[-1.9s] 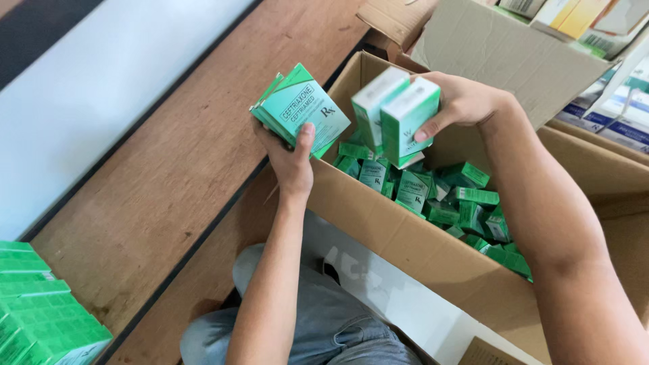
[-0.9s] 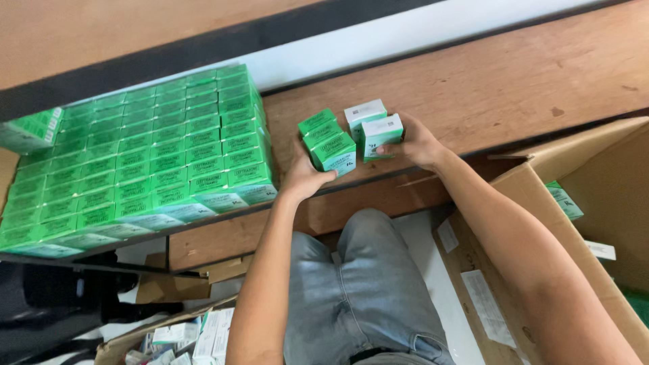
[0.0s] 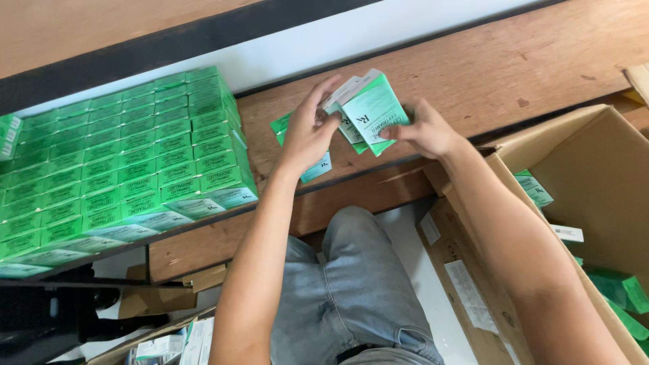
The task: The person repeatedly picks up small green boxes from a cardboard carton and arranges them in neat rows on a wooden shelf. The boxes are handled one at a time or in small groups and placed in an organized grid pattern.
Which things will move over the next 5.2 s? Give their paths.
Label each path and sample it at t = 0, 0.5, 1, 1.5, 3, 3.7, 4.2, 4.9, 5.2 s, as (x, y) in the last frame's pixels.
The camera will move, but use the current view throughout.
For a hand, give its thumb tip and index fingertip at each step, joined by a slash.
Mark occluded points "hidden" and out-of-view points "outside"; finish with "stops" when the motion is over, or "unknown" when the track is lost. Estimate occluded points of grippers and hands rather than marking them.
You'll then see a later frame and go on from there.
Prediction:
bunch of three green medicine boxes: (301, 147) (301, 147) (301, 147) (301, 147) (301, 147) (300, 144) (298, 160) (298, 147) (292, 141)
pair of green medicine boxes: (367, 112) (367, 126) (368, 131) (368, 130) (366, 130) (344, 135) (347, 135) (345, 136) (345, 144)
left hand: (337, 122)/(336, 80) (352, 130)/(356, 91) (349, 142)/(351, 105) (351, 140)/(352, 116) (351, 142)/(351, 118) (307, 178)/(287, 108) (301, 157)/(291, 115) (288, 156)/(291, 105) (286, 155)/(272, 109)
right hand: (382, 135)/(373, 107) (372, 142)/(362, 77) (372, 158)/(383, 110) (384, 136)/(382, 117) (381, 124)/(387, 106) (346, 161)/(348, 112) (349, 158)/(342, 114) (343, 163)/(342, 124) (349, 168)/(340, 130)

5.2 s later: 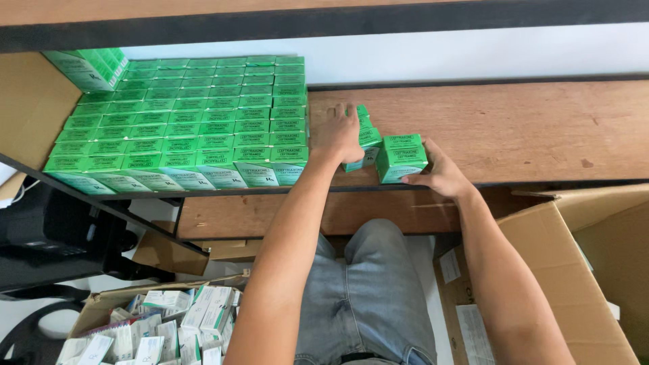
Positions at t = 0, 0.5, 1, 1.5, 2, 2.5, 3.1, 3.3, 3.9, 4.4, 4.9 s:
pair of green medicine boxes: (402, 157) (390, 136) (389, 134) (399, 127) stops
green ceftriaxone box: hidden hidden hidden hidden (587, 313) (641, 306) outside outside (535, 169) (439, 155) (411, 152)
green ceftriaxone box: hidden hidden hidden hidden hidden hidden (594, 317) outside outside (466, 199) (456, 181)
left hand: (348, 152)/(347, 107) (353, 155)/(356, 105) (392, 157)/(377, 102) (498, 157)/(502, 83) outside outside outside outside (551, 187)/(534, 156) (440, 175)/(425, 141) (405, 162)/(403, 121)
right hand: (406, 179)/(406, 142) (392, 159)/(401, 129) (388, 169)/(414, 114) outside (603, 346)/(633, 320) outside (596, 334)/(624, 316) (646, 335)/outside outside (458, 185)/(451, 136) (449, 173)/(443, 135)

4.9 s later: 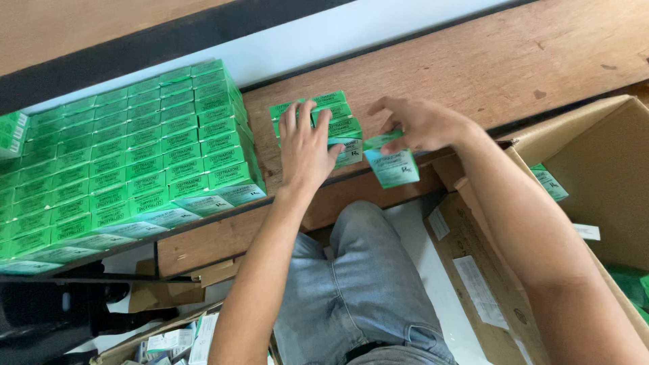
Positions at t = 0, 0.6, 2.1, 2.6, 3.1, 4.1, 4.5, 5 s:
bunch of three green medicine boxes: (287, 127) (297, 140) stops
green ceftriaxone box: (391, 160) (364, 109) (357, 106) stops
green ceftriaxone box: hidden hidden (513, 177) (617, 151) (596, 134) (556, 153) (558, 149) (539, 144)
green ceftriaxone box: hidden hidden (584, 153) (584, 153) (535, 188) (604, 182) (596, 168) (561, 126)
left hand: (344, 150)/(328, 110) (345, 165)/(303, 99) (556, 136)/(561, 121) (597, 162)/(572, 110) (579, 151)/(551, 128) (571, 160)/(550, 148) (570, 176)/(549, 147) (575, 164)/(527, 122)
right hand: (386, 152)/(373, 113) (370, 113)/(359, 90) (511, 202)/(524, 170) (635, 154)/(620, 142) (508, 222)/(530, 199) (617, 180)/(616, 141) (601, 159)/(616, 125) (557, 156)/(574, 109)

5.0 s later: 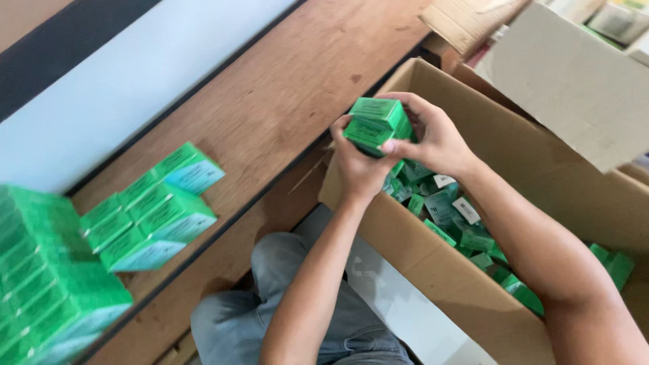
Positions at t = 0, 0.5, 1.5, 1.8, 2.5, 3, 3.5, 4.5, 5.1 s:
bunch of three green medicine boxes: (124, 237) (124, 237) (141, 213) (135, 216) (143, 217) (145, 217) (142, 218) (146, 217) (152, 213)
pair of green medicine boxes: (147, 196) (147, 196) (166, 176) (166, 177) (156, 179) (160, 175) (152, 180) (155, 180) (159, 174)
green ceftriaxone box: (177, 217) (177, 217) (194, 202) (194, 203) (183, 205) (186, 203) (181, 207) (182, 206) (186, 196)
green ceftriaxone box: (190, 168) (190, 168) (191, 145) (193, 142) (168, 156) (175, 155) (166, 162) (174, 159) hidden
green ceftriaxone box: (369, 137) (276, 137) (227, 168) (230, 167) (214, 183) (217, 182) (211, 188) (210, 186) (222, 191)
green ceftriaxone box: (378, 114) (268, 108) (215, 149) (217, 147) (192, 160) (197, 161) (190, 166) (192, 167) hidden
left hand: (406, 142)/(356, 116) (314, 151)/(231, 130) (181, 225)/(114, 204) (178, 228)/(112, 203) (186, 230)/(107, 179) (185, 229)/(116, 175) (188, 227)/(123, 173) (197, 225)/(119, 176) (201, 219)/(127, 167)
right hand: (380, 149)/(378, 97) (286, 155)/(272, 94) (231, 196)/(204, 133) (236, 194)/(210, 139) (216, 212)/(160, 138) (211, 210)/(171, 144) (206, 221)/(155, 146) (210, 213)/(172, 148) (202, 218)/(162, 146)

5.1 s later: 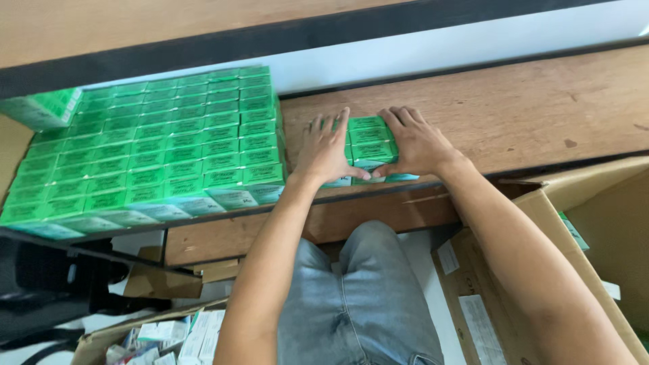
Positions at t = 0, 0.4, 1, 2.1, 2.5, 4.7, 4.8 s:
bunch of three green medicine boxes: (337, 154) (336, 154) (338, 151) (336, 151) (334, 154) (25, 146) (20, 147)
left hand: (365, 182)/(343, 111) (365, 175)/(343, 110) (366, 176)/(342, 110) (366, 178)/(336, 108) (341, 179)/(335, 110) (3, 165)/outside outside

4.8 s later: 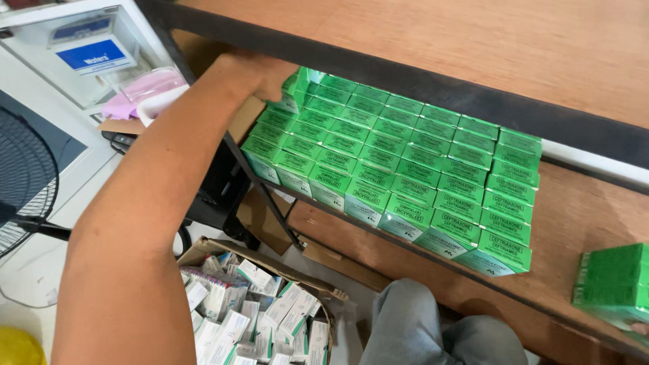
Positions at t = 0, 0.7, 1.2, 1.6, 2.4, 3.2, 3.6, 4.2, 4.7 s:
pair of green medicine boxes: (616, 269) (616, 269) (616, 269) (616, 269) (648, 268) outside outside (640, 278) (648, 278)
green ceftriaxone box: (613, 299) (613, 299) (613, 299) (613, 299) (616, 296) (623, 316) (629, 318) (609, 310) (621, 311)
green ceftriaxone box: hidden hidden hidden outside outside outside outside (636, 247) (641, 242)
green ceftriaxone box: hidden hidden hidden hidden outside outside outside (648, 231) outside
left hand: (274, 89)/(296, 62) (283, 78)/(302, 50) (303, 50)/(304, 33) (355, 124)/(357, 83) (584, 292)/(633, 234) (591, 321)/(647, 255) (633, 324)/(638, 224) (590, 213)/(611, 224) (596, 214)/(588, 199)

